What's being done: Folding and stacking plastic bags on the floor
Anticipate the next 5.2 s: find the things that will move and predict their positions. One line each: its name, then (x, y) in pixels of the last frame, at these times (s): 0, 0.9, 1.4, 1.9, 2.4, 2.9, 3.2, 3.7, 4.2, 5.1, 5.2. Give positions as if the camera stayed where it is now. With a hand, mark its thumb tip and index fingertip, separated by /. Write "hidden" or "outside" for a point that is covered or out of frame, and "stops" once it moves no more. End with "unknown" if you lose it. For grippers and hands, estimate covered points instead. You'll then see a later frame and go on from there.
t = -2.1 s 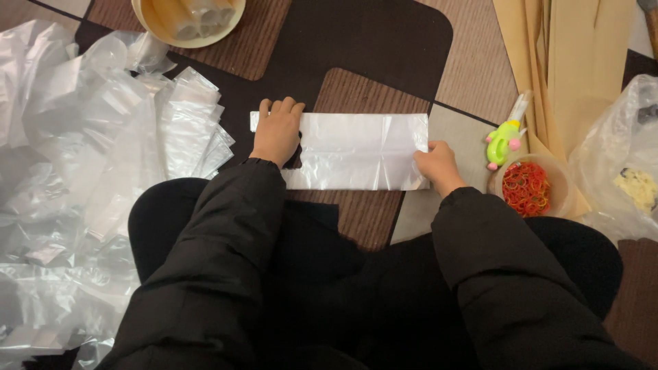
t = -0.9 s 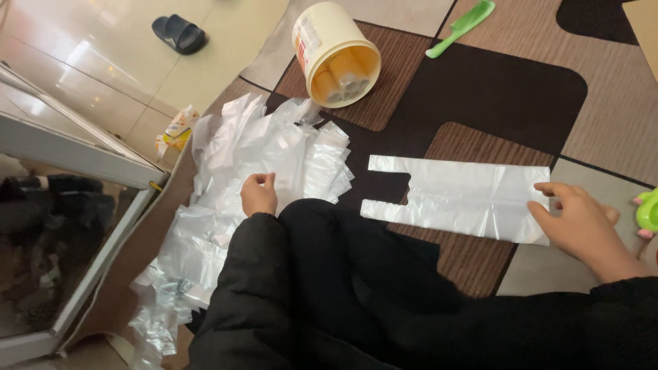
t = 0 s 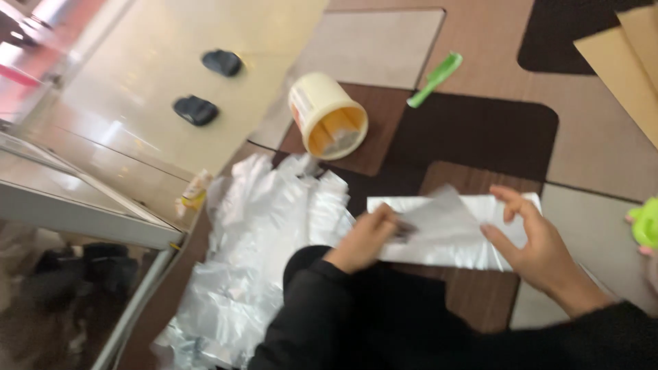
translucent white plastic bag: (434, 220) (460, 229) (468, 232) (459, 202) (454, 222) (459, 227) (462, 228) stops
left hand: (393, 223)/(393, 227) (384, 231)/(394, 228) (433, 264)/(428, 247) (388, 210)/(395, 211) (396, 203)/(394, 197) (400, 232)/(394, 203) (401, 233)/(389, 200) (402, 237)/(409, 223) (395, 227)/(382, 197) (414, 240)/(409, 220) (414, 240)/(410, 220)
right hand: (488, 230)/(509, 225) (530, 211)/(515, 195) (504, 219)/(490, 190) (532, 206)/(525, 169) (520, 238)/(515, 197) (528, 248)/(525, 203) (530, 250)/(531, 207) (535, 249)/(535, 211) (546, 254)/(538, 214) (541, 246)/(534, 218) (541, 247)/(537, 218)

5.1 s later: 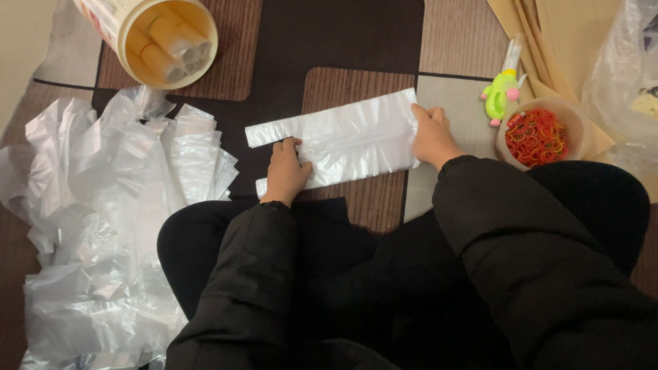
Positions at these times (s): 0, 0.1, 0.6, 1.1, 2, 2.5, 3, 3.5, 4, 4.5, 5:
translucent white plastic bag: (352, 140) (352, 142) (327, 138) (327, 138) (327, 138) (327, 138) hidden hidden hidden hidden hidden
translucent white plastic bag: hidden hidden (157, 151) (147, 169) (353, 152) (346, 144) (343, 142) (342, 140) (352, 138) stops
left hand: (306, 165)/(296, 144) (306, 165)/(297, 143) (175, 166)/(158, 170) (152, 175)/(151, 187) (346, 171)/(327, 154) (331, 151)/(319, 128) (298, 129)/(289, 127) (268, 144)/(255, 137) (307, 167)/(316, 147) (277, 168)/(273, 169) (298, 170)/(293, 163)
right hand: (420, 140)/(411, 113) (420, 140)/(414, 113) (486, 88)/(473, 53) (449, 112)/(443, 89) (390, 117)/(397, 120) (390, 124)/(413, 117) (392, 125)/(384, 100) (410, 126)/(402, 100) (410, 141)/(407, 112) (415, 139)/(413, 111) (418, 136)/(420, 104)

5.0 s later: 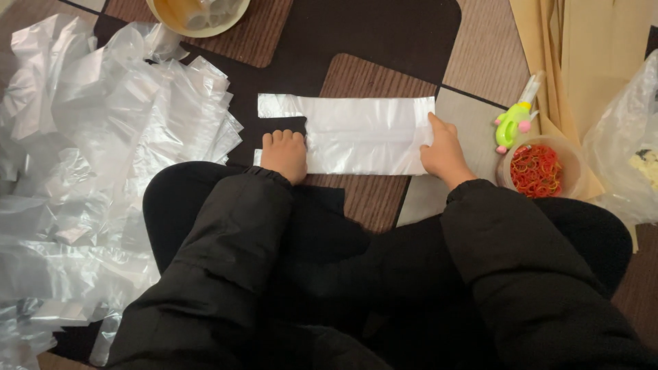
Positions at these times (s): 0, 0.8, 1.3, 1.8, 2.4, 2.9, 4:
translucent white plastic bag: (360, 136) (358, 132) (360, 130) (359, 130) (358, 118) stops
left hand: (298, 155)/(295, 147) (289, 107)/(298, 95) (287, 108)/(293, 87) (305, 141)/(301, 137) (391, 198)/(401, 186) (388, 202)/(397, 185) (347, 200)/(343, 198)
right hand: (424, 149)/(432, 118) (429, 157)/(439, 135) (429, 157)/(438, 137) (431, 148)/(440, 130) (423, 107)/(399, 88) (421, 113)/(400, 97) (390, 206)/(380, 187)

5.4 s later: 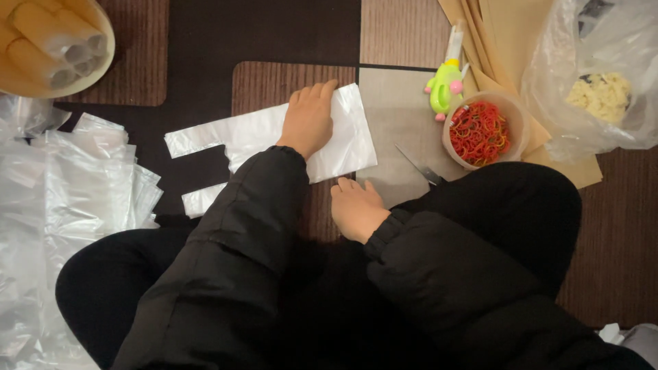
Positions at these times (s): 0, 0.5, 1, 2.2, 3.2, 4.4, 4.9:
translucent white plastic bag: hidden hidden (59, 180) (301, 183) (284, 150) (297, 143) (298, 144)
left hand: (323, 117)/(331, 85) (313, 119)/(319, 77) (98, 192)/(61, 199) (268, 159)/(293, 179) (192, 141)/(197, 132) (236, 174)/(226, 143) (251, 189)/(246, 184)
right hand: (349, 215)/(338, 194) (342, 208)/(337, 193) (339, 207)/(338, 196) (347, 124)/(356, 106) (357, 149)/(342, 111) (371, 148)/(365, 108) (383, 142)/(382, 109)

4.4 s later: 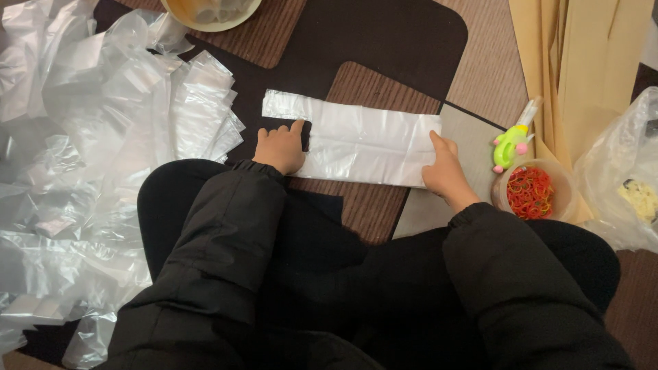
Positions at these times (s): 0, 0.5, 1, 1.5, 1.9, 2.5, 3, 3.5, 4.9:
translucent white plastic bag: hidden hidden hidden hidden hidden hidden (146, 116) (95, 112) (396, 156)
left hand: (298, 151)/(299, 121) (305, 169)/(300, 163) (304, 158)/(301, 148) (309, 164)/(303, 151) (309, 160)/(302, 148) (241, 126)/(240, 118) (159, 144)/(155, 150) (57, 101)/(72, 114) (187, 133)/(188, 91)
right hand: (427, 172)/(433, 137) (436, 172)/(443, 144) (436, 171)/(441, 152) (432, 171)/(436, 154) (432, 173)/(431, 160) (448, 150)/(460, 137) (471, 156)/(472, 141) (452, 160)/(451, 146) (413, 161)/(412, 158)

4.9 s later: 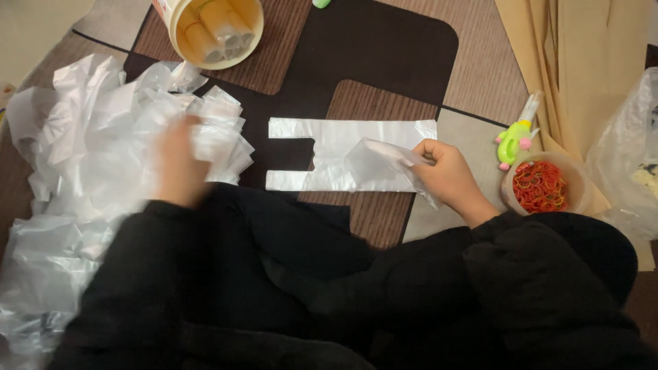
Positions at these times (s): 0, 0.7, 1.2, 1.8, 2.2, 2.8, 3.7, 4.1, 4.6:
translucent white plastic bag: (393, 164) (362, 164) (360, 157) (361, 168) (373, 160) (375, 154) stops
left hand: (200, 160)/(198, 123) (308, 146)/(312, 131) (302, 121)/(314, 133) (292, 139)/(297, 147) (297, 130)/(302, 151) (306, 159)/(301, 146) (320, 157)/(321, 133) (320, 146)/(330, 123) (313, 144)/(300, 113)
right hand: (410, 168)/(408, 165) (405, 181)/(397, 156) (408, 183)/(407, 160) (425, 148)/(420, 144) (440, 147)/(457, 130) (438, 131)/(451, 118) stops

